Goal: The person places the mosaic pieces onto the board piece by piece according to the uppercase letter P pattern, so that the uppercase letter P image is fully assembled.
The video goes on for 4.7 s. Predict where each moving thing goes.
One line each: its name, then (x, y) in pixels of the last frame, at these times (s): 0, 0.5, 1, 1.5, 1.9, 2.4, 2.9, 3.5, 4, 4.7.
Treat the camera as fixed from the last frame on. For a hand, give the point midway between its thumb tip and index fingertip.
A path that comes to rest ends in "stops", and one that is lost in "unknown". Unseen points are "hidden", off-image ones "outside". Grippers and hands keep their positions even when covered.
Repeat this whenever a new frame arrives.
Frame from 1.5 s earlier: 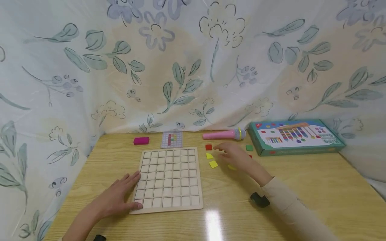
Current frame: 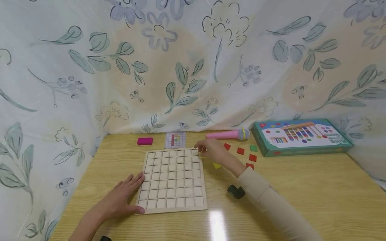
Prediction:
yellow quarter-circle tile: (202, 155) (183, 158) (180, 161) stops
orange square tile: (229, 157) (229, 157) (229, 157) (229, 157) (229, 157) (229, 157) (229, 158) (210, 155) (187, 159) (173, 159)
right hand: (198, 152) (178, 153) (175, 156) (177, 156) (205, 145) (227, 155) (227, 156) (207, 152) (185, 156) (170, 156)

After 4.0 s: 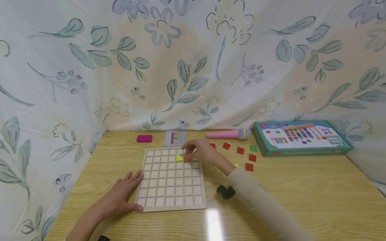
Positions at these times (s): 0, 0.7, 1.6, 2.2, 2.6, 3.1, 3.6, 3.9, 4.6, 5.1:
orange square tile: (188, 157) (173, 157) stops
red square tile: (213, 146) (213, 146) (213, 146) (212, 147) (211, 148) (194, 149) (172, 155) (165, 157) stops
right hand: (185, 154) (170, 154) (186, 147) (211, 146) (210, 145) (191, 146) (170, 153) (162, 154) (162, 156) (172, 151)

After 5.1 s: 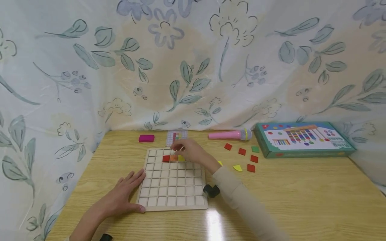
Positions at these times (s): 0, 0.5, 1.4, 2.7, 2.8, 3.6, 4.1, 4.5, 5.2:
red square tile: (228, 147) (228, 147) (227, 147) (184, 156) (179, 158) (166, 165) stops
right hand: (174, 151) (211, 144) (227, 146) (182, 153) (178, 155) (163, 162) (163, 163) (173, 157) (225, 145)

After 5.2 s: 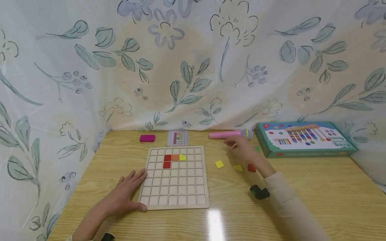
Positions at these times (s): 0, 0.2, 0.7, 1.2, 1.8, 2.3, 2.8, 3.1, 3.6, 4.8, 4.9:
red square tile: (243, 151) (243, 151) (241, 151) (230, 151) (208, 156) (191, 158) (169, 169) (166, 173) stops
right hand: (226, 145) (237, 147) (241, 151) (229, 148) (206, 153) (188, 156) (166, 166) (163, 169) (165, 169) (248, 163) (251, 165)

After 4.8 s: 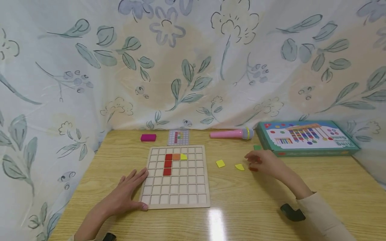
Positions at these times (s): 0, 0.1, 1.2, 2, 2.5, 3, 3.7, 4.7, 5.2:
red square tile: (253, 167) (252, 167) (249, 173) (205, 169) (180, 172) (165, 180) stops
right hand: (249, 162) (252, 164) (248, 171) (204, 167) (178, 170) (162, 176) (171, 171) (250, 155) (253, 157)

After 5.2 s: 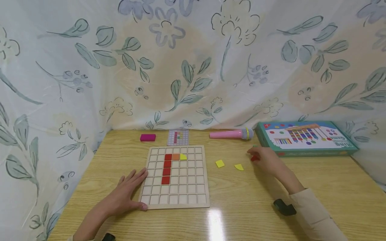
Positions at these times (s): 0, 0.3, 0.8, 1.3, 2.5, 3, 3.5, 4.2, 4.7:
red square tile: (255, 158) (255, 159) (254, 162) (246, 161) (182, 172) (166, 185) (164, 189) stops
right hand: (253, 157) (253, 159) (252, 162) (244, 157) (178, 169) (161, 182) (160, 186) (171, 175) (233, 147)

